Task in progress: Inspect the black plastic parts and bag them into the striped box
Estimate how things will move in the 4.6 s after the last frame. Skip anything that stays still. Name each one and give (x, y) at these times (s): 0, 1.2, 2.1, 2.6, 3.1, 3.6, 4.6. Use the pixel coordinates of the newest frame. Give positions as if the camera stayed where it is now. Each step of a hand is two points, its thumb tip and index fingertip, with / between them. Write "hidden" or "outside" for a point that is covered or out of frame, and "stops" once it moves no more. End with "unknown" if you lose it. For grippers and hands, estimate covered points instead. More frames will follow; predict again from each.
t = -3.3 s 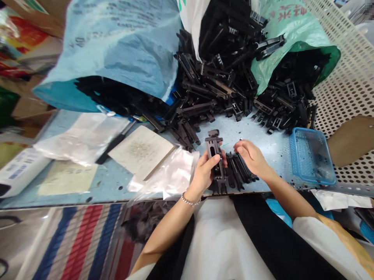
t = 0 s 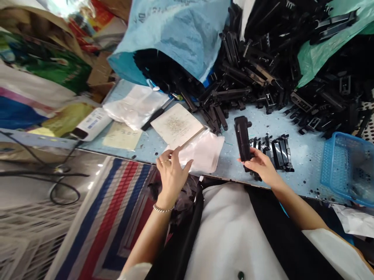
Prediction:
black plastic part: (243, 140) (218, 135) (226, 152) (186, 191) hidden hidden hidden
black plastic part: (256, 148) (256, 148) (256, 148) (256, 148) (238, 149) (228, 140) (215, 162)
small clear plastic bag: hidden (201, 152) (219, 148) (194, 189) hidden hidden hidden
left hand: (194, 160)/(186, 152) (196, 160)/(203, 158) (208, 174)/(221, 164) (184, 191)/(190, 182) (187, 183)/(187, 187) (202, 151)/(201, 154) (193, 155)/(197, 143)
right hand: (243, 162)/(242, 151) (222, 152)/(219, 150) (231, 163)/(227, 167) (238, 172)/(226, 161) (248, 145)/(241, 143) (229, 150)/(227, 151) (223, 169)/(221, 171)

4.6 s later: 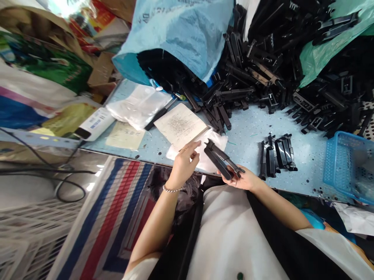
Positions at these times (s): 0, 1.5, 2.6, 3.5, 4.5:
black plastic part: (222, 160) (177, 197) hidden hidden hidden
black plastic part: (268, 157) (268, 157) (225, 144) (217, 150) hidden
black plastic part: (281, 152) (281, 152) (281, 152) (281, 152) (273, 153)
small clear plastic bag: (205, 151) (177, 190) hidden hidden hidden
left hand: (198, 154)/(202, 142) (181, 203)/(187, 193) (210, 150)/(205, 148) (219, 175)/(230, 162) (207, 159)/(208, 159)
right hand: (228, 168)/(226, 170) (256, 167)/(256, 163) (223, 151)/(221, 155) (220, 163)/(224, 166) (278, 162)/(282, 158)

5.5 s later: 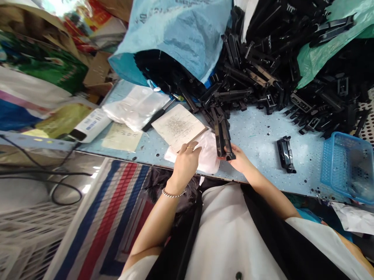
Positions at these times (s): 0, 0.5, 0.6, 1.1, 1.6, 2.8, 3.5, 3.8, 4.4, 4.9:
black plastic part: (223, 136) (214, 150) (216, 151) (167, 195) hidden hidden hidden hidden hidden hidden
black plastic part: (286, 154) (286, 154) (286, 154) (285, 153) (266, 157) (222, 164) (161, 199) hidden hidden hidden
black plastic part: hidden hidden hidden hidden (222, 118) (222, 118) (222, 118) (227, 122) (254, 158) (242, 146)
small clear plastic bag: (205, 152) (212, 151) (213, 151) (166, 195) hidden hidden hidden hidden hidden hidden
small clear plastic bag: hidden hidden hidden (202, 152) (206, 152) (208, 150) (162, 198) hidden hidden hidden
left hand: (194, 153)/(203, 150) (221, 178)/(231, 163) (223, 182)/(231, 170) (168, 185)/(167, 188) (211, 154)/(211, 157) (200, 164)/(209, 149) (171, 194)/(171, 190) (197, 176)/(200, 172) (256, 160)/(250, 140) (242, 142)/(241, 136)
right hand: (225, 149)/(226, 150) (217, 163)/(220, 165) (218, 169)/(218, 169) (283, 150)/(286, 146) (269, 160)/(271, 154) (219, 166)/(216, 170) (226, 132)/(228, 121) (232, 128)/(230, 132) (260, 147)/(259, 149) (244, 169)/(247, 169)

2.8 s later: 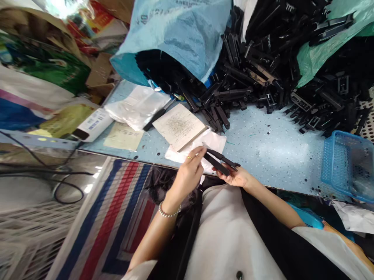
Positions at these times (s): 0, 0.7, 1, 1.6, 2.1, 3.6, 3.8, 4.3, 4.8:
black plastic part: (221, 162) (161, 197) hidden hidden hidden hidden hidden hidden hidden
black plastic part: (221, 117) (221, 117) (226, 121) (253, 156) (242, 144) (267, 163) stops
black plastic part: hidden hidden hidden hidden hidden (256, 136) (247, 156) (264, 161) (264, 161)
black plastic part: hidden hidden hidden hidden hidden hidden hidden (241, 114) (274, 132)
small clear plastic bag: (207, 149) (162, 197) hidden hidden hidden hidden hidden hidden hidden
left hand: (199, 163)/(208, 148) (171, 193)/(172, 188) (197, 174)/(200, 171) (255, 158)/(249, 138) (241, 140)/(240, 135) (240, 136)/(230, 128) (242, 148)/(239, 142) (231, 135)/(224, 126) (241, 137)/(241, 127)
right hand: (219, 165)/(215, 168) (225, 131)/(228, 120) (231, 127)/(229, 131) (259, 145)/(258, 148) (243, 167)/(246, 168) (239, 163)/(241, 167) (235, 122)/(235, 126) (241, 129)/(242, 129) (262, 137)/(258, 135)

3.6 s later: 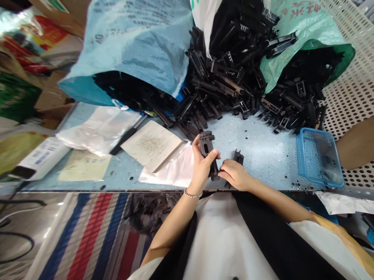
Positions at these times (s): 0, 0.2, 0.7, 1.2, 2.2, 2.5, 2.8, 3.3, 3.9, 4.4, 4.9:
black plastic part: (209, 155) (220, 167) (230, 173) stops
black plastic part: hidden hidden (205, 129) (221, 152) (220, 171) stops
black plastic part: hidden hidden hidden hidden hidden (188, 131) (197, 152) (211, 157) (204, 165) (219, 174) (219, 174)
left hand: (214, 147)/(206, 140) (222, 157)/(219, 150) (207, 146)/(201, 137) (215, 148)/(216, 137) unknown
right hand: (219, 174)/(222, 176) (210, 132)/(212, 136) (218, 138)/(220, 137) (235, 145)/(234, 143) (211, 153)/(216, 156) (193, 133)/(198, 130) (209, 155)/(213, 158) (223, 154)/(226, 159) (220, 122)/(220, 120) (213, 168)/(217, 165) (216, 162)/(220, 166)

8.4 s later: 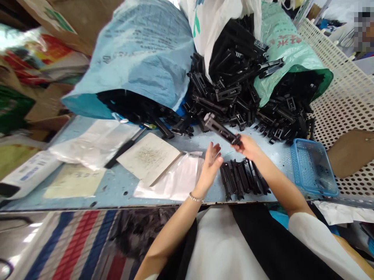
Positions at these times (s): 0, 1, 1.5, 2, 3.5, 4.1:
black plastic part: (223, 131) (207, 174) (208, 180) (208, 167) (192, 186) (178, 224)
small clear plastic bag: (177, 177) (177, 177) (177, 177) (179, 180) (181, 177) (175, 217)
left hand: (220, 156)/(217, 143) (207, 167)/(213, 166) (196, 179)/(195, 182) (185, 178)/(184, 182) (173, 181)/(177, 163) (167, 240)/(177, 224)
right hand: (233, 133)/(234, 140) (214, 197)/(217, 195) (219, 190)/(213, 177) (218, 177)/(210, 184) (204, 186)/(196, 201) (206, 213)/(205, 209)

